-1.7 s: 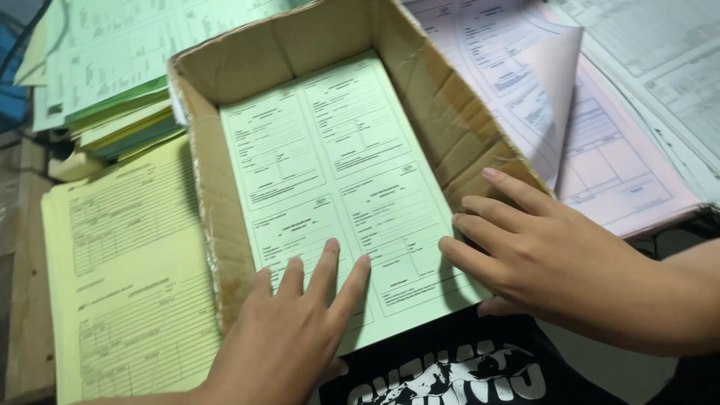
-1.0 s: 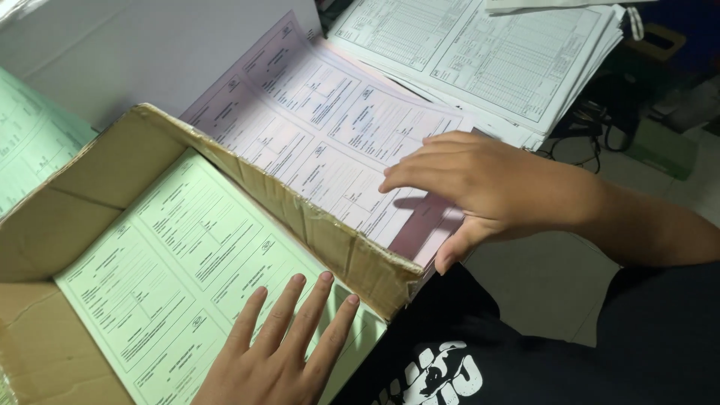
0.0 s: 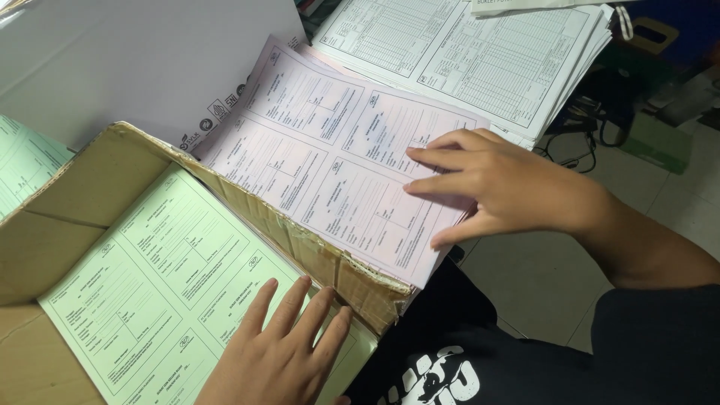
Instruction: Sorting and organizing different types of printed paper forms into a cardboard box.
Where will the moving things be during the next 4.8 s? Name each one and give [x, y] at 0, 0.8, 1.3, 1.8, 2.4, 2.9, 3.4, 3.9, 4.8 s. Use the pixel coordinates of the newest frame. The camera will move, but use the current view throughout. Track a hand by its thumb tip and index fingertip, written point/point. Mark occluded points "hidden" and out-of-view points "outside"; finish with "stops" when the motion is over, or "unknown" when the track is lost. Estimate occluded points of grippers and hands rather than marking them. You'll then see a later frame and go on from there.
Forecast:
white form with two tables: [452, 45] [452, 45] [452, 45] [459, 33] [460, 34] [449, 43] [212, 215] [200, 290] [196, 314]
left hand: outside/[346, 310] outside/[346, 305] outside/[345, 307] outside/[345, 308] outside/[346, 311] outside/[279, 303] outside outside outside
right hand: [438, 250]/[408, 193] [477, 132]/[469, 84] [477, 122]/[479, 96] [492, 95]/[500, 95] [487, 84]/[509, 93] [401, 57]/[422, 56] outside outside/[49, 372] [283, 404]/outside

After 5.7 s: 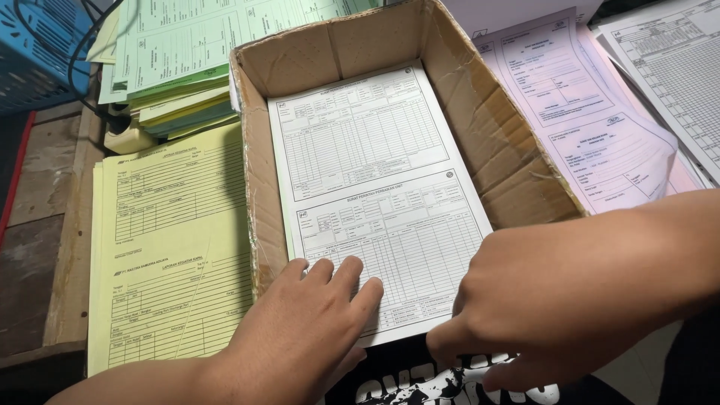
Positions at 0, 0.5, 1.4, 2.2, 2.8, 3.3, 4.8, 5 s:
white form with two tables: [375, 189] [377, 189] [395, 206] [395, 206] [395, 206] [395, 206] hidden hidden
pink four-panel form: [574, 118] [574, 118] [591, 147] [636, 140] [419, 125] [365, 184] [365, 177] [365, 177]
left hand: [363, 343]/[356, 301] [393, 367]/[403, 257] [583, 216]/[601, 184] [642, 166]/[661, 166] [321, 238]/[340, 175] [310, 315]/[308, 324] [247, 138]/[237, 121] [252, 139]/[236, 123]
right hand: [491, 386]/[468, 349] [622, 292]/[604, 213] [685, 283]/[653, 230] [693, 200]/[681, 197] [557, 216]/[507, 185] [464, 283]/[418, 259] [455, 88]/[454, 68] [456, 82]/[454, 60]

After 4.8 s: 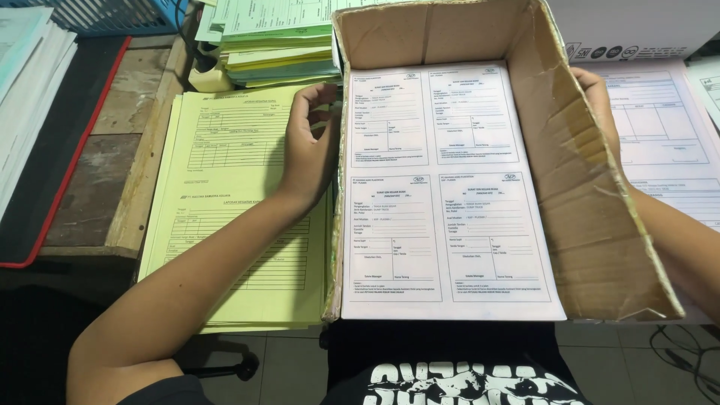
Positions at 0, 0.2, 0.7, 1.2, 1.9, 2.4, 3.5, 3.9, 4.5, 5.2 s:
yellow form with two tables: [238, 202] [238, 202] [238, 202] [238, 202] [204, 192] [157, 191] [456, 165] [447, 172] [440, 174] [432, 199]
left hand: [344, 107]/[333, 89] [347, 110]/[333, 91] [343, 109]/[328, 88] [312, 113]/[332, 90] [294, 292]/[262, 213] [186, 274]/[199, 215] [398, 226]/[428, 218] [420, 248]/[426, 266] [402, 324]/[390, 285] [427, 292]/[399, 171]
right hand: [558, 101]/[560, 80] [561, 94]/[560, 72] [565, 99]/[553, 87] [621, 63]/[620, 38] [298, 140]/[279, 111] [273, 147]/[220, 119] [616, 228]/[538, 173] [551, 286]/[517, 249] [533, 336]/[519, 281] [529, 260]/[528, 159]

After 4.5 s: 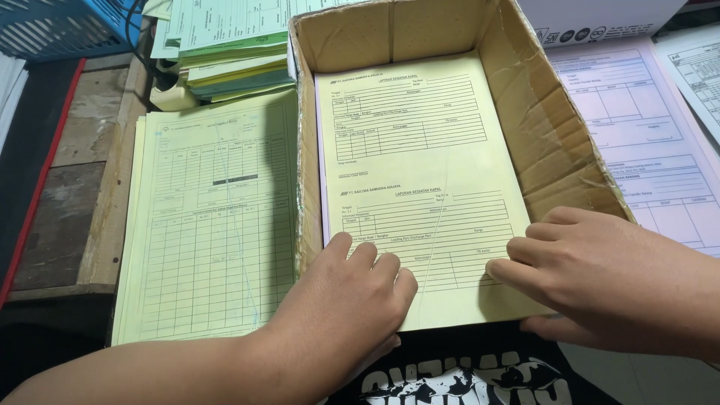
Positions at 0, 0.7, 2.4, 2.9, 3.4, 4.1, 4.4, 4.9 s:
yellow form with two tables: [419, 180] [412, 211] stops
green four-panel form: [264, 17] [264, 17] [282, 19] outside [341, 11] [455, 195] [468, 196] [437, 182]
left hand: [395, 336]/[380, 297] [416, 306]/[376, 181] [261, 78]/[262, 75] [260, 34]/[255, 38] [339, 91]/[328, 103] [512, 330]/[540, 217] [418, 378]/[472, 259] [410, 358]/[445, 253]
right hand: [528, 333]/[510, 279] [517, 259]/[506, 156] unknown

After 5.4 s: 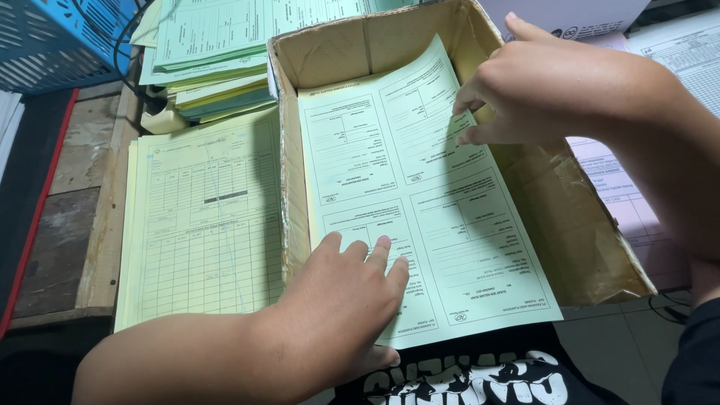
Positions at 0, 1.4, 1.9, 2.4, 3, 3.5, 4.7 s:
yellow form with two tables: [332, 89] hidden hidden hidden hidden hidden [435, 314]
left hand: [397, 361]/[395, 263] [392, 343]/[368, 277] [398, 346]/[379, 267] [301, 110]/[291, 63] [330, 163]/[297, 79] [367, 325]/[398, 298] [391, 330]/[389, 234]
right hand: [466, 143]/[474, 125] [453, 155]/[463, 126] [453, 152]/[465, 120] [467, 84]/outside [457, 112]/[458, 46] [457, 114]/[453, 57] [455, 120]/[454, 63]

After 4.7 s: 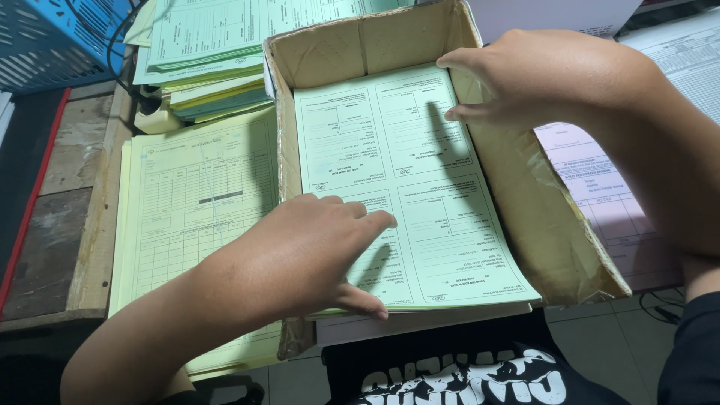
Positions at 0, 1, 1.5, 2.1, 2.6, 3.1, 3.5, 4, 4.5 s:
white form with dense grid: [686, 56] [686, 56] [686, 56] [686, 56] outside hidden outside [522, 144] [444, 177]
left hand: [384, 324]/[382, 230] [382, 321]/[372, 219] [389, 307]/[358, 235] [448, 262]/[454, 189] [628, 261]/[653, 217] [629, 258]/[677, 209] [654, 212]/outside [469, 175]/[470, 173] [337, 219]/[355, 202]
right hand: [447, 117]/[445, 62] [455, 112]/[453, 55] [531, 123]/[496, 47] outside outside outside outside [607, 212]/[540, 147] [517, 134]/[508, 99]

